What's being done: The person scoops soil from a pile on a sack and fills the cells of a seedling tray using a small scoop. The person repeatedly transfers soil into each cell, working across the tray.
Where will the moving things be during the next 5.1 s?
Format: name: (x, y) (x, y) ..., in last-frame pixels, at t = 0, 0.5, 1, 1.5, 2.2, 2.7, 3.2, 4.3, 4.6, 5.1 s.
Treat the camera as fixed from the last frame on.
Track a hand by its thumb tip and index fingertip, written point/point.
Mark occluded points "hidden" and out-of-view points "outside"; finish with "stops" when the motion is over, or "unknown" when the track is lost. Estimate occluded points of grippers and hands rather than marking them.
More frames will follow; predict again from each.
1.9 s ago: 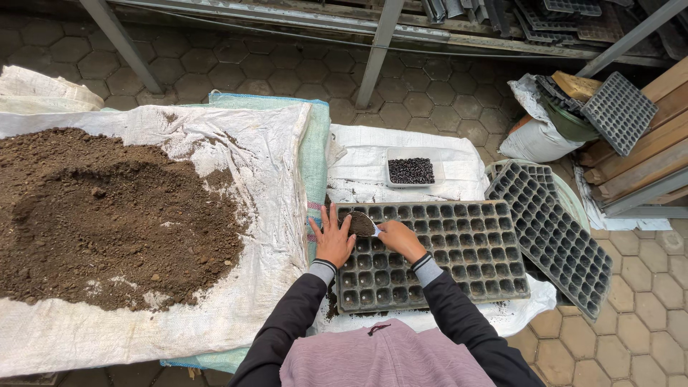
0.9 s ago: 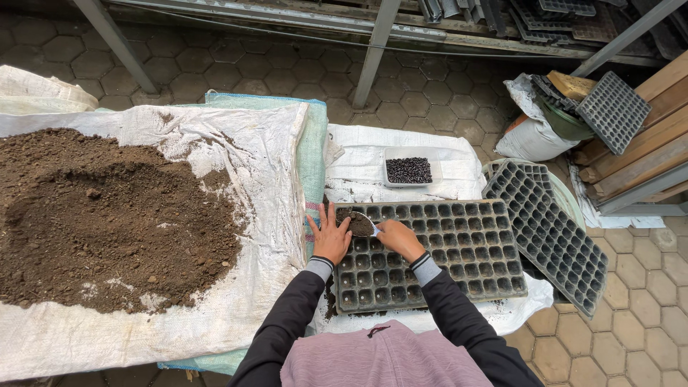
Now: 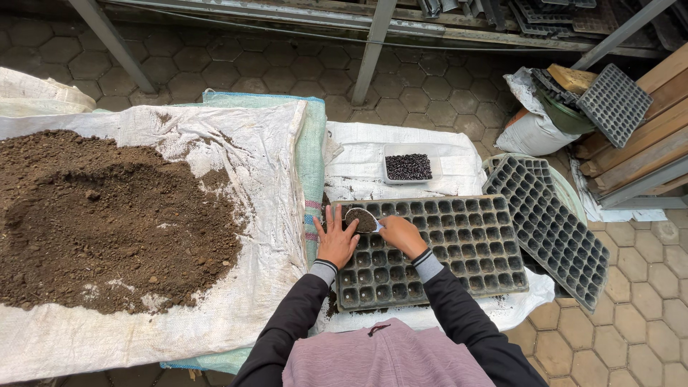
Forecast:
left hand: (357, 236)/(356, 219) (357, 237)/(357, 218) (345, 229)/(337, 207) (343, 234)/(344, 214) (342, 231)/(341, 211) (357, 251)/(361, 231) (356, 247)/(358, 227) stops

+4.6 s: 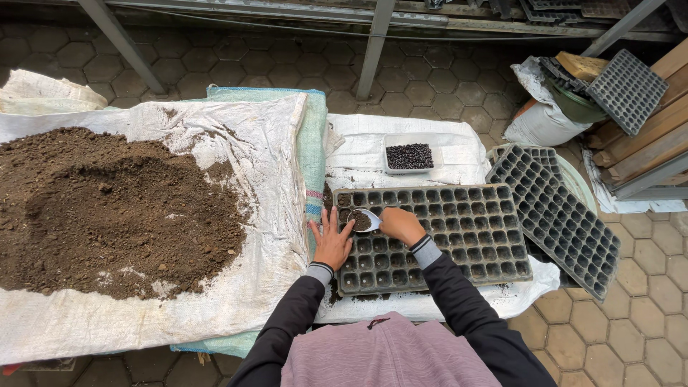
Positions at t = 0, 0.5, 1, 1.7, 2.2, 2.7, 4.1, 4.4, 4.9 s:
small white plastic scoop: (365, 220) (365, 221) (365, 221) (365, 220) (365, 220) (370, 220) (366, 226) (365, 235) (359, 234)
left hand: (349, 240)/(352, 221) (351, 236)/(356, 217) (349, 235)/(351, 216) (352, 239)/(356, 221) (347, 242)/(345, 222) (337, 225)/(333, 201) (347, 239)/(345, 219) (360, 260)/(359, 238) (358, 261)/(357, 237)

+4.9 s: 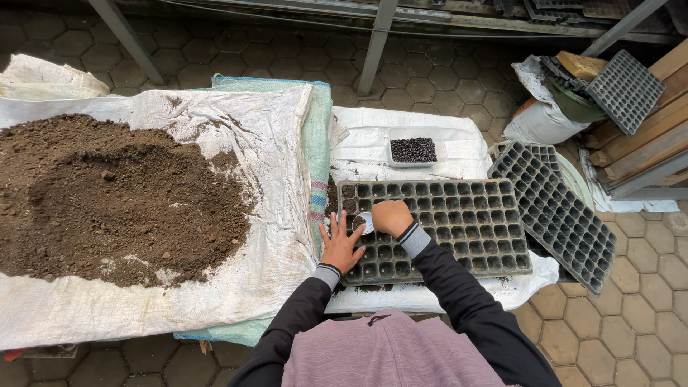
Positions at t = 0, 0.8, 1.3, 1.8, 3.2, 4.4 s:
small white plastic scoop: (364, 223) (363, 223) (362, 219) (245, 189) (183, 211) (379, 223)
left hand: (363, 249)/(362, 226) (359, 252)/(359, 227) (355, 246)/(352, 219) (212, 218)/(179, 208) (178, 229)/(156, 215) (372, 246)/(371, 224)
right hand: (380, 218)/(383, 219) (375, 218)/(379, 219) (377, 218)/(379, 219) (271, 199)/(259, 185) (209, 216)/(200, 213) (402, 230)/(393, 224)

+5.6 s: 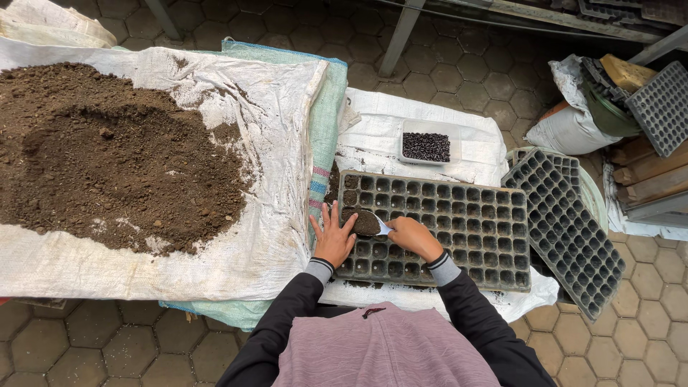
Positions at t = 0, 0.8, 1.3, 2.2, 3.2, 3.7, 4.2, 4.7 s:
small white plastic scoop: (370, 224) (370, 223) (373, 224) (382, 229) (366, 237) (362, 235) stops
left hand: (354, 235)/(356, 214) (347, 241)/(345, 219) (351, 237)/(353, 216) (339, 226)/(354, 210) (354, 251)/(354, 229) stops
right hand: (392, 234)/(384, 226) (393, 234)/(385, 225) (396, 234)/(389, 227) (405, 240)/(398, 233) (386, 242)/(385, 238) (382, 242)/(381, 239) stops

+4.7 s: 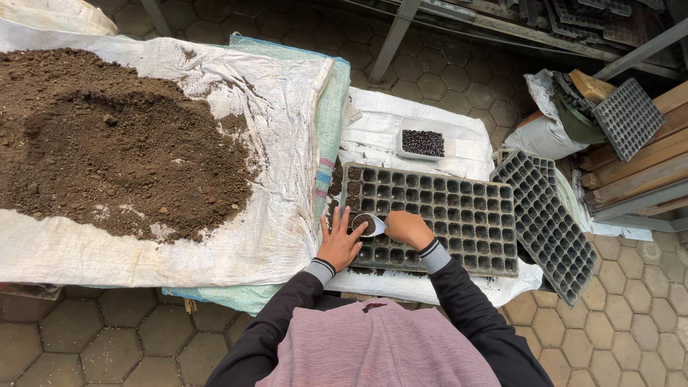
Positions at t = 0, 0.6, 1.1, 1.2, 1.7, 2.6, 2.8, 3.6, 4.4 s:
small white plastic scoop: (369, 226) (369, 225) (373, 224) (376, 224) (380, 227) (371, 225) (371, 226) (361, 236) (356, 238)
left hand: (360, 243)/(364, 222) (359, 240)/(363, 219) (348, 240)/(348, 222) (349, 240)/(349, 222) (343, 225)/(361, 208) (343, 238)/(360, 220) (339, 236)/(353, 218) (339, 251)/(343, 227) (338, 255)/(340, 231)
right hand: (389, 231)/(391, 229) (390, 231)/(392, 230) (394, 231)/(396, 229) (396, 230)/(399, 230) (401, 234)/(398, 231) (391, 229)/(391, 228) (391, 232)/(391, 229) (384, 244)/(378, 235) (380, 272)/(372, 245)

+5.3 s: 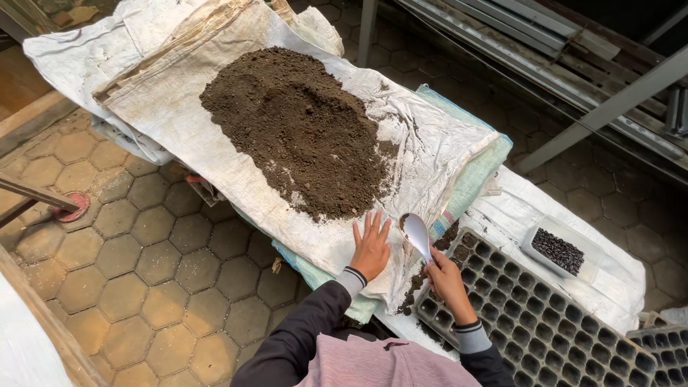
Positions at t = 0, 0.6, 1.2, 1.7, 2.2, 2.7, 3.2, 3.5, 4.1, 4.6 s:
small white plastic scoop: (417, 235) (321, 132) (315, 141) (328, 158) (407, 209) (466, 311) (465, 308) (471, 308) (472, 308) (477, 312)
left hand: (387, 246)/(387, 220) (302, 157)/(289, 140) (303, 153)/(294, 137) (309, 166)/(301, 149) (383, 212)/(384, 188) (441, 320)/(451, 295) (452, 322)/(457, 296) (456, 324)/(462, 299) (456, 322)/(462, 298) (448, 315)/(450, 291)
right hand: (429, 266)/(428, 247) (336, 147)/(333, 132) (324, 151)/(319, 145) (345, 170)/(339, 166) (428, 230)/(420, 218) (490, 336)/(482, 324) (489, 332)/(481, 320) (496, 331)/(486, 319) (499, 328)/(488, 316) (506, 333)/(494, 319)

